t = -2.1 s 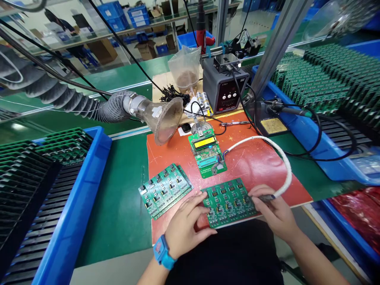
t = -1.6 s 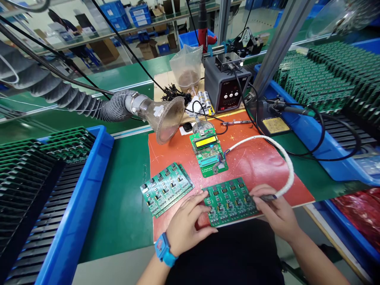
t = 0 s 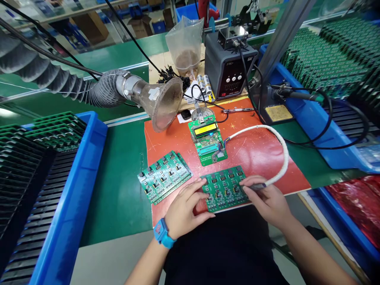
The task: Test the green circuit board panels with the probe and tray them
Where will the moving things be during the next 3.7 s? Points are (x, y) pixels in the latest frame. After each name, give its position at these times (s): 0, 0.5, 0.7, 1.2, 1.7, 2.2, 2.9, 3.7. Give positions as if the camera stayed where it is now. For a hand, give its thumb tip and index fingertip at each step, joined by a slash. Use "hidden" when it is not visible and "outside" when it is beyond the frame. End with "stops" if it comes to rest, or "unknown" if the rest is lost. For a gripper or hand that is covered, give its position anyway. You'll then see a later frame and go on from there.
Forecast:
left hand: (214, 216)/(209, 197) (214, 216)/(209, 197) (214, 216)/(209, 198) (214, 216)/(209, 197) (215, 217)/(209, 197) (214, 217)/(209, 198) (227, 212)/(227, 189) (227, 213)/(222, 186)

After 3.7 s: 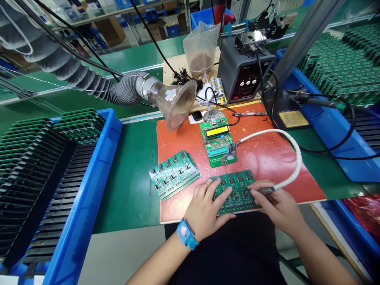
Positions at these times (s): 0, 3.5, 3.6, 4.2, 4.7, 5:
test probe with white-wrapped cable: (267, 190) hidden hidden hidden (256, 196) (257, 196)

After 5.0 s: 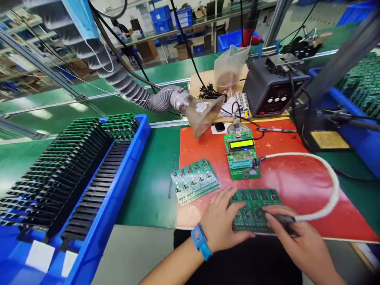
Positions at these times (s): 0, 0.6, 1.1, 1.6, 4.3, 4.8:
test probe with white-wrapped cable: (286, 219) (285, 220) (272, 218) (273, 219) (269, 216) (272, 218)
right hand: (269, 217)/(266, 213) (268, 217)/(264, 213) (259, 215)/(256, 212) stops

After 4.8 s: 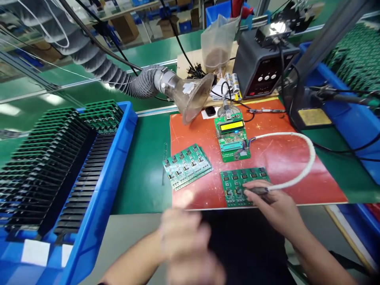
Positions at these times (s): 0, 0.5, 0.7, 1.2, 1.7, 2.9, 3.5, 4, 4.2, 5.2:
test probe with white-wrapped cable: (259, 191) (250, 192) (249, 193) (247, 195) (246, 195) (247, 196) (247, 196) (248, 195) (250, 195) (293, 186)
green circuit board panel: (246, 186) (246, 186) (246, 186) (246, 186) (246, 186) (246, 186) (246, 186) (246, 186) (246, 186) (188, 166)
left hand: (227, 207)/(223, 185) (239, 217)/(230, 174) (240, 215)/(230, 174) (237, 212)/(231, 174) (237, 213)/(229, 173) (237, 212)/(226, 191) (238, 214)/(228, 173) (240, 215)/(229, 172) (239, 214)/(230, 172) (181, 185)/(170, 160)
right hand: (246, 190)/(244, 188) (238, 191)/(236, 189) (238, 192)/(235, 189) (237, 190)/(235, 191) (237, 192)/(234, 191) (237, 191)/(235, 192) (237, 191)/(236, 192) (238, 191)/(235, 191) (240, 192)/(237, 190) (278, 184)/(276, 184)

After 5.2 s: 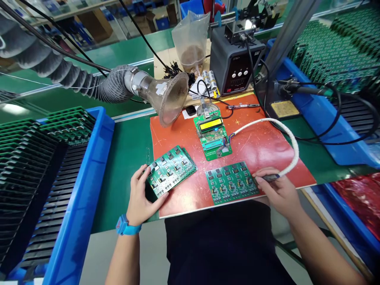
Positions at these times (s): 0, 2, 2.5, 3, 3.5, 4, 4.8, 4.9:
test probe with white-wrapped cable: (271, 177) hidden hidden (270, 178) (270, 176) (265, 179) (262, 179) (260, 179)
left hand: (166, 190)/(150, 167) (178, 192)/(158, 167) (174, 190)/(156, 170) (202, 206)/(202, 194) (212, 202)/(214, 190) stops

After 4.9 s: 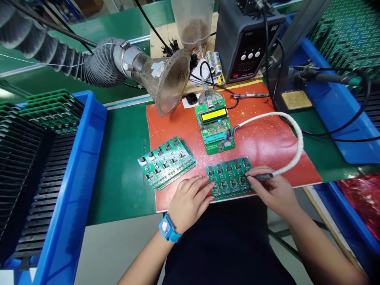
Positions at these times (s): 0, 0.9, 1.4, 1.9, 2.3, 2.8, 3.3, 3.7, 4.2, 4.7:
test probe with white-wrapped cable: (264, 177) (265, 176) (265, 176) (264, 177) (264, 176) (264, 177) (264, 177) (259, 179) (254, 181) (253, 183)
left hand: (212, 197)/(215, 184) (212, 197)/(214, 183) (237, 202)/(234, 179) (244, 201)/(240, 177) (242, 200)/(237, 175) (236, 196)/(232, 180) (230, 200)/(228, 181) (230, 200)/(225, 182) stops
right hand: (250, 178)/(249, 176) (252, 177)/(249, 176) (252, 177)/(250, 176) (251, 177)/(249, 176) (251, 176)/(249, 176) (251, 177)/(249, 176) (251, 177)/(249, 175) (247, 179)/(243, 177) (242, 181)/(239, 179) (241, 181)/(238, 179)

